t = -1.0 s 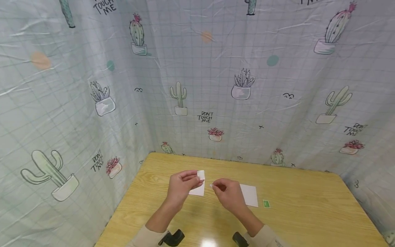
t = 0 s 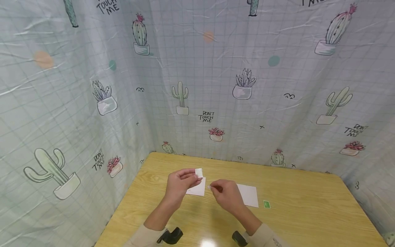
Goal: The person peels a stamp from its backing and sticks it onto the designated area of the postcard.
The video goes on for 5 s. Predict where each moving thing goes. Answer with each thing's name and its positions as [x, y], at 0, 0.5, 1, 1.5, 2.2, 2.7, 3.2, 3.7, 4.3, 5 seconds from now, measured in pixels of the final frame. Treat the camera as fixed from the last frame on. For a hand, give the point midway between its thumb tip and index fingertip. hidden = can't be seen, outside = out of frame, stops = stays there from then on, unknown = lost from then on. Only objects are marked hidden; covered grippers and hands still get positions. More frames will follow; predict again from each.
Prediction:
green postage stamp: [199, 173] [198, 173] [199, 173] [201, 175] [202, 177] [204, 180] [205, 181] [204, 181] [206, 181] [210, 182]
small white stamp backing paper: [209, 187] [209, 189] [205, 205] stops
left hand: [196, 174] [196, 174] [196, 174] [198, 175] [200, 177] [201, 179] [204, 181] [203, 182] [203, 180] [194, 173]
right hand: [209, 189] [208, 190] [208, 190] [205, 181] [203, 181] [205, 181] [206, 184] [205, 181] [206, 181] [209, 182]

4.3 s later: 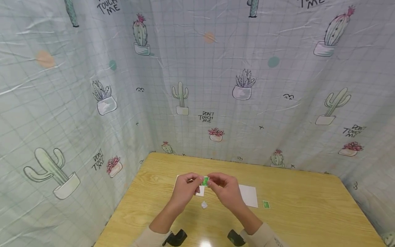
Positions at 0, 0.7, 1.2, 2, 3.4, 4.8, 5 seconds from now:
left hand: [203, 180] [194, 173] [188, 175] [181, 177] [178, 181] unknown

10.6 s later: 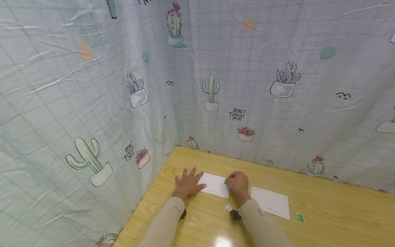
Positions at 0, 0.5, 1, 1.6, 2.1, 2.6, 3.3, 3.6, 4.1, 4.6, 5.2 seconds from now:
right hand: [227, 181] [227, 181] [227, 181] [227, 180] [227, 183] [231, 186] [241, 175] [248, 173] [256, 172] [271, 177] [285, 184]

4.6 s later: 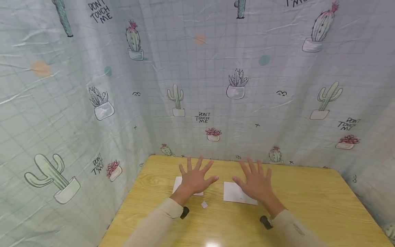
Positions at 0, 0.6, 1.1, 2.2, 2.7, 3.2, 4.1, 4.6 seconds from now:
left hand: [214, 169] [222, 172] [225, 174] [230, 186] [231, 190] [229, 191] [227, 192] unknown
right hand: [236, 170] [248, 174] [253, 178] [262, 190] [263, 195] [265, 201] stops

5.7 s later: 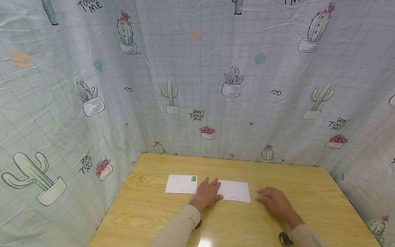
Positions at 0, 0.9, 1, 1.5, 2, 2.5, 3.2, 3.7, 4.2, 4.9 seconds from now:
green postage stamp: [257, 197] [260, 194] [261, 193] [260, 191] [258, 189] [257, 187] [256, 184] [254, 182] [253, 181] [248, 180]
right hand: [257, 196] [260, 192] [260, 191] [258, 189] [258, 186] [257, 185] [256, 182] [255, 179] [254, 178] [249, 177]

